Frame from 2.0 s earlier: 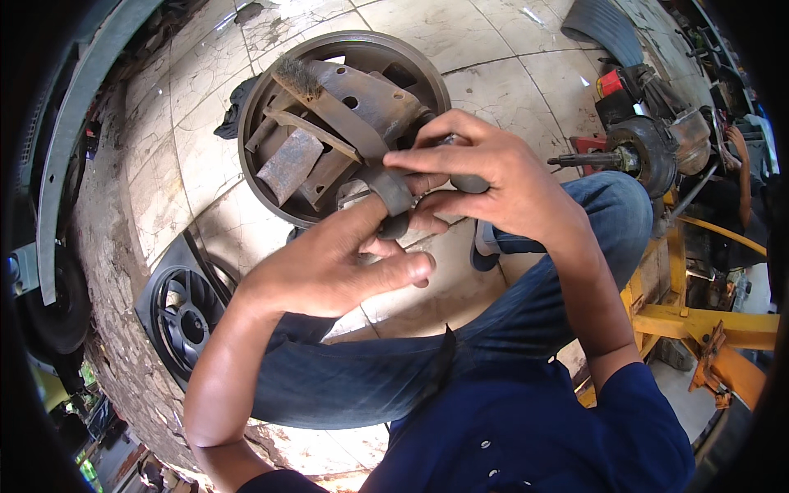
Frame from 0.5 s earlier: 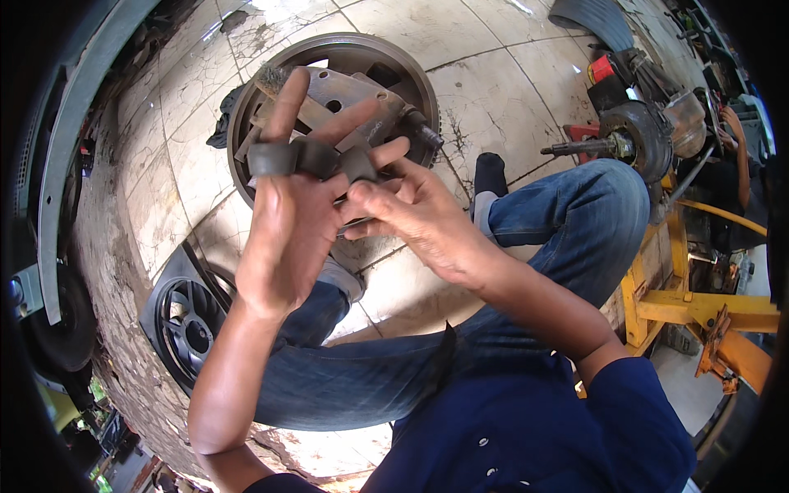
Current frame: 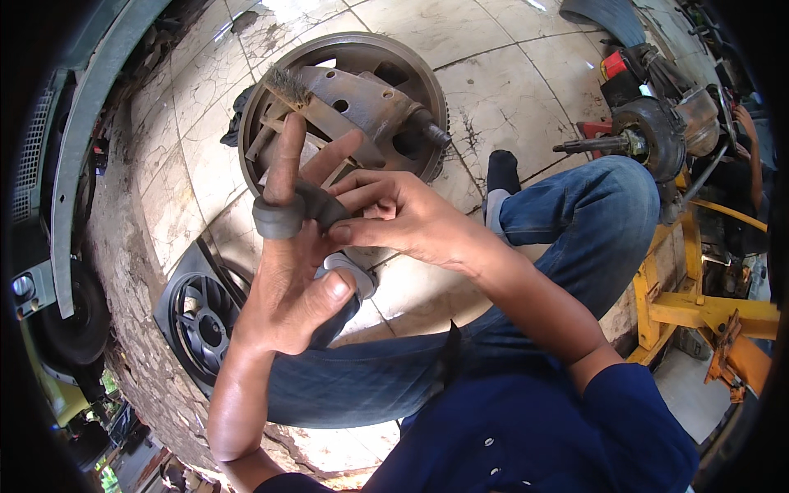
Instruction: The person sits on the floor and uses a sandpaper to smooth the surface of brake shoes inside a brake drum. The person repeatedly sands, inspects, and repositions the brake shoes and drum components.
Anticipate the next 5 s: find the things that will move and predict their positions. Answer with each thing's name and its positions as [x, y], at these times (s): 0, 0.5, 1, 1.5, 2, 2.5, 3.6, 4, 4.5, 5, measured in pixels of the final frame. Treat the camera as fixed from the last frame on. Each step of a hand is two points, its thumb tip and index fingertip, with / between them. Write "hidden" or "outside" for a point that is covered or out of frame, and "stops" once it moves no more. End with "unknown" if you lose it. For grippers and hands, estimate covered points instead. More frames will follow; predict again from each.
red sandpaper with grey backing: [289, 172] [289, 172] [289, 172] [278, 175] [334, 128] [395, 86] [383, 76] [389, 85] [391, 85] [408, 99]
dark rubber ring: [277, 217] [234, 111] [230, 126] [235, 134] [195, 137] [199, 106] [304, 68] [360, 91] [359, 86] [381, 94]
dark rubber ring: [311, 200] hidden hidden hidden hidden [219, 107] [311, 73] [341, 66] [335, 67] [351, 71]
dark rubber ring: [333, 217] hidden hidden hidden hidden [241, 120] [291, 80] [307, 69] [302, 70] [317, 76]
dark rubber ring: [422, 121] [422, 121] [422, 121] [422, 121] [422, 121] hidden hidden [425, 122] [432, 125] [448, 148]
wooden wire brush: [323, 115] [323, 115] [302, 107] [263, 116] stops
left hand: [346, 273]/[282, 119] [267, 119]/[262, 111] [255, 130]/[247, 128] [252, 143]/[241, 141] [212, 136]/[204, 124] [162, 98]/[229, 56] [325, 82]/[322, 70] [355, 108]/[345, 104] [351, 105]/[341, 101] [381, 120]/[361, 110]
right hand: [336, 243]/[317, 217] [347, 170]/[346, 122] [332, 139]/[323, 127] [310, 208]/[296, 192] [284, 194]/[279, 180] [411, 115]/[371, 103] [384, 115]/[352, 108] [425, 158]/[437, 119] [425, 138]/[442, 112] [435, 161]/[460, 138]

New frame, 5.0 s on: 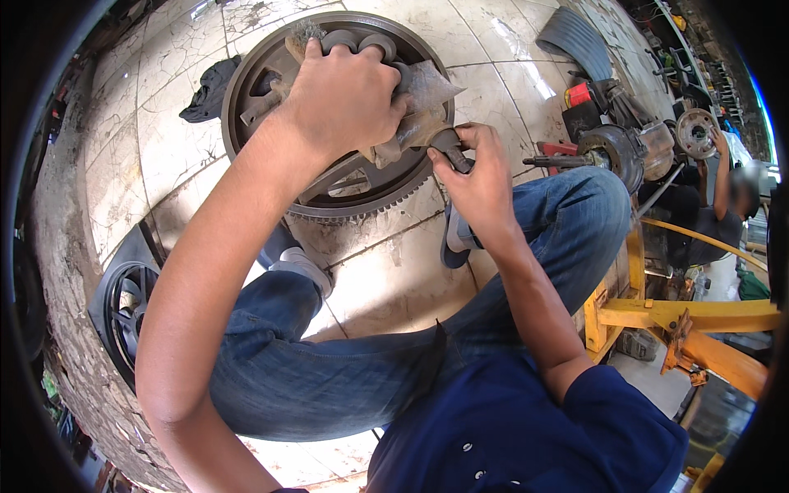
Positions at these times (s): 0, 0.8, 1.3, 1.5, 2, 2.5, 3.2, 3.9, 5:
red sandpaper with grey backing: [428, 86] [443, 94] [446, 92] [445, 90] [408, 9] [422, 117] [422, 117] hidden [418, 105]
dark rubber ring: [401, 76] [417, 76] [427, 77] [424, 75] [341, 2] outside outside outside [387, 123]
dark rubber ring: [377, 47] [391, 50] [399, 53] [397, 52] [379, 34] [345, 5] outside outside [385, 85]
dark rubber ring: [340, 42] [355, 45] [364, 47] [361, 49] [362, 46] [365, 40] [344, 6] [348, 6] [355, 63]
dark rubber ring: [446, 143] [446, 157] [456, 182] [462, 196] [510, 76] [434, 52] [366, 50] [359, 61] [320, 53]
left hand: [397, 101]/[372, 88] [420, 128]/[395, 81] [421, 130]/[395, 86] [422, 129]/[393, 90] [388, 13]/[354, 31] outside unknown
right hand: [432, 154]/[460, 135] [428, 160]/[456, 147] [443, 196]/[465, 173] [454, 211]/[473, 190] [483, 96]/[512, 59] [427, 73]/[439, 34] [367, 75]/[360, 33] [347, 102]/[347, 51] [421, 80]/[414, 54]

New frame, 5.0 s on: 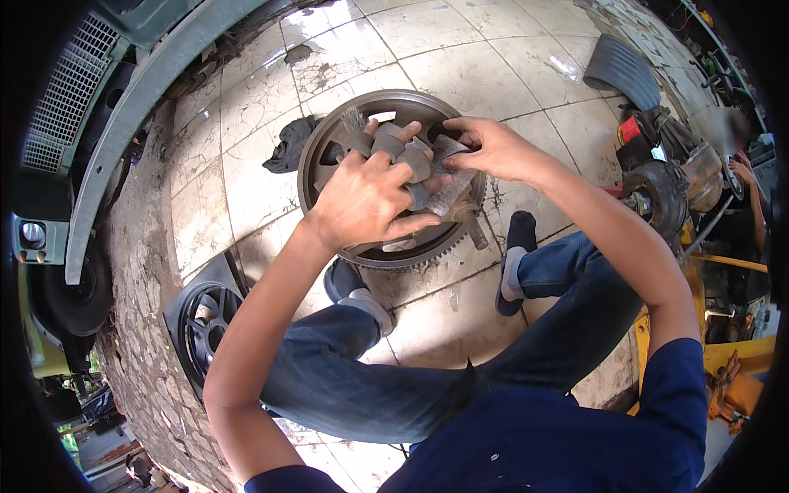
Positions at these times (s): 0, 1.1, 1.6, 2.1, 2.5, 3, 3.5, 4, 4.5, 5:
red sandpaper with grey backing: [451, 173] [422, 119] [433, 94] [437, 154] [400, 222] [428, 222] [396, 151] [393, 101] [428, 80] [431, 76]
dark rubber ring: [417, 196] [431, 183] [448, 157] [471, 214] [391, 304] [426, 295] [425, 214] [425, 158] [454, 147] [458, 158]
dark rubber ring: [413, 164] hidden hidden hidden [418, 265] [438, 265] [439, 208] [439, 157] [438, 115] [448, 124]
dark rubber ring: [387, 148] hidden hidden hidden hidden hidden hidden hidden [403, 110] [415, 115]
dark rubber ring: [359, 143] hidden hidden hidden hidden hidden hidden [352, 124] [367, 119] [380, 118]
left hand: [426, 222]/[435, 186] [432, 166]/[436, 129] [444, 176]/[432, 166] [496, 244]/[508, 213] [311, 304]/[433, 344] [361, 301]/[454, 308] [444, 233]/[386, 224] [454, 185]/[406, 178] [464, 167]/[428, 168] [457, 176]/[433, 175]
right hand: [449, 151]/[445, 126] [444, 163]/[415, 117] [472, 84]/[456, 41] [457, 173]/[435, 165] [420, 214]/[418, 272] [450, 214]/[457, 247] [413, 153]/[389, 133] [418, 107]/[418, 124] [450, 94]/[450, 99] [444, 100]/[435, 89]

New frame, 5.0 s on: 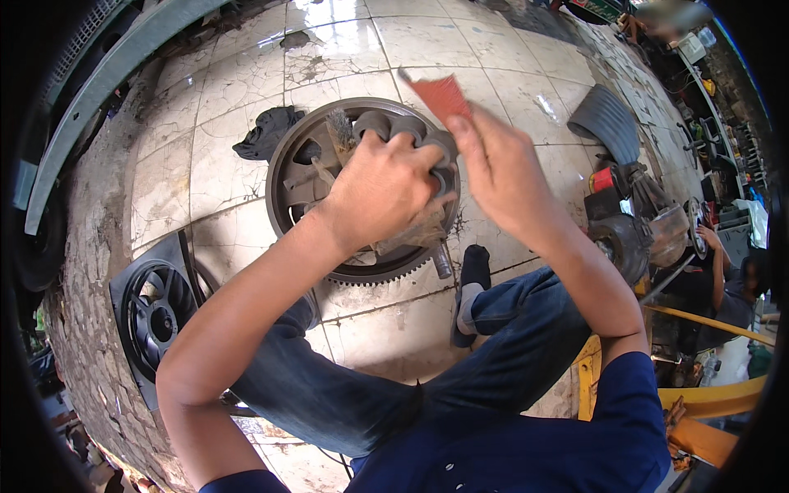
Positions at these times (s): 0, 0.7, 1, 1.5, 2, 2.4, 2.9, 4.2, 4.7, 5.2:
red sandpaper with grey backing: [440, 96] [403, 143] [402, 146] [412, 123] [411, 124] [399, 142] [410, 121] [397, 122] [407, 105] [395, 80]
dark rubber ring: [441, 182] [474, 231] [471, 230] [445, 198] [413, 179] [452, 218] [416, 182] hidden hidden [345, 104]
dark rubber ring: [439, 147] hidden hidden hidden [410, 151] [410, 151] [410, 151] hidden hidden [373, 81]
dark rubber ring: [408, 129] [412, 162] [413, 175] [408, 153] [378, 139] [378, 140] [380, 141] hidden hidden hidden
dark rubber ring: [372, 126] [374, 135] [375, 140] [376, 146] [346, 137] [392, 167] [349, 142] hidden hidden hidden
left hand: [437, 200]/[412, 194] [465, 244]/[426, 223] [461, 247]/[423, 225] [452, 226]/[413, 205] [431, 213]/[393, 197] [451, 236]/[411, 214] [436, 213]/[393, 198] [422, 185]/[428, 111] [448, 171]/[434, 125] [255, 131]/[317, 34]
right hand: [448, 125]/[439, 110] [425, 155]/[424, 168] [430, 155]/[424, 166] [430, 142]/[419, 153] [428, 143]/[416, 155] [424, 151]/[413, 164] [430, 137]/[414, 153] [426, 176]/[398, 131] [433, 147]/[419, 99] [413, 157]/[395, 101]

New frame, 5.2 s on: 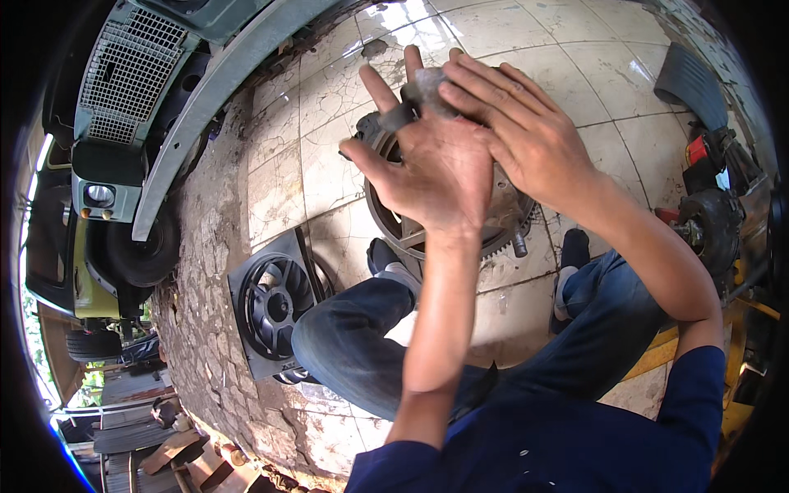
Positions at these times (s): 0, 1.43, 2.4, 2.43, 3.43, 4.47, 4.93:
red sandpaper with grey backing: [432, 90] [434, 185] [576, 43] [562, 39] [496, 167] [552, 109] [509, 145]
dark rubber ring: [396, 118] [398, 214] [524, 142] [518, 152] [472, 201] [477, 183] [451, 174]
dark rubber ring: [413, 96] [402, 190] [519, 109] [517, 119] hidden [469, 150] [466, 154]
dark rubber ring: hidden hidden [492, 104] [491, 108] [453, 163] [445, 146] hidden
dark rubber ring: hidden hidden [467, 107] [464, 108] [431, 158] [421, 156] hidden
left hand: [332, 151]/[360, 69] [368, 255]/[370, 174] [539, 173]/[549, 122] [530, 183]/[542, 143] [481, 229]/[484, 199] [489, 201]/[494, 177] [476, 192]/[501, 197]
right hand: [466, 149]/[434, 108] [456, 214]/[441, 173] [549, 48]/[537, 38] [539, 58]/[533, 51] [492, 192]/[466, 165] [550, 97]/[536, 79] [496, 178]/[468, 135]

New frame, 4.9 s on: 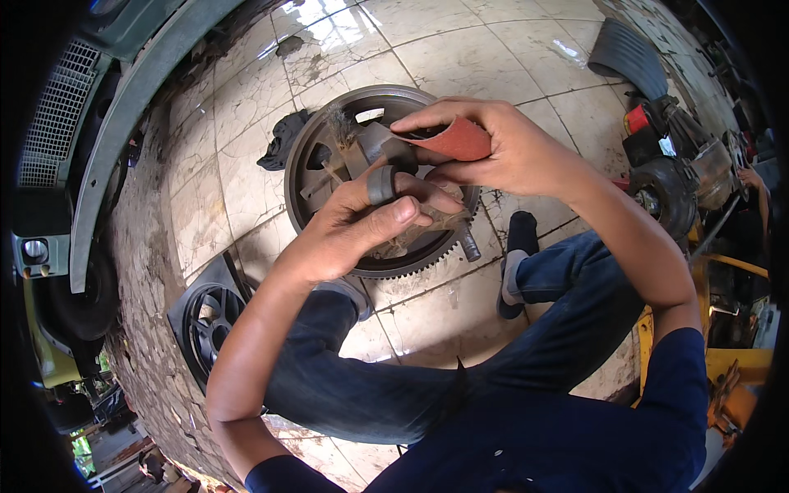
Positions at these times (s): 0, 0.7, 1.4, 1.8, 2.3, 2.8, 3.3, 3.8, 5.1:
red sandpaper with grey backing: [450, 138] [442, 182] [445, 219] [392, 180] [405, 171] [409, 153] [402, 149] [394, 154] [357, 114]
dark rubber ring: [382, 185] [422, 225] [441, 292] [394, 264] [390, 262] [391, 257] [358, 240] [297, 236] [329, 259]
dark rubber ring: [399, 157] [424, 212] [442, 254] [408, 216] [403, 214] [406, 206] [383, 186] [324, 177] hidden
dark rubber ring: hidden hidden hidden hidden hidden hidden [417, 191] [370, 194] hidden
left hand: [417, 205]/[447, 205] [457, 279]/[476, 229] [460, 336]/[484, 294] [377, 262]/[450, 298] [370, 272]/[449, 299] [348, 264]/[435, 294] [247, 229]/[387, 311] [174, 205]/[320, 267] [297, 216]/[358, 285]
right hand: [436, 179]/[398, 131] [444, 198]/[390, 177] [438, 247]/[389, 223] [421, 184]/[383, 217] [435, 176]/[395, 201] [422, 155]/[404, 180] [404, 168]/[388, 188] [391, 179]/[375, 196] [393, 165]/[349, 199]

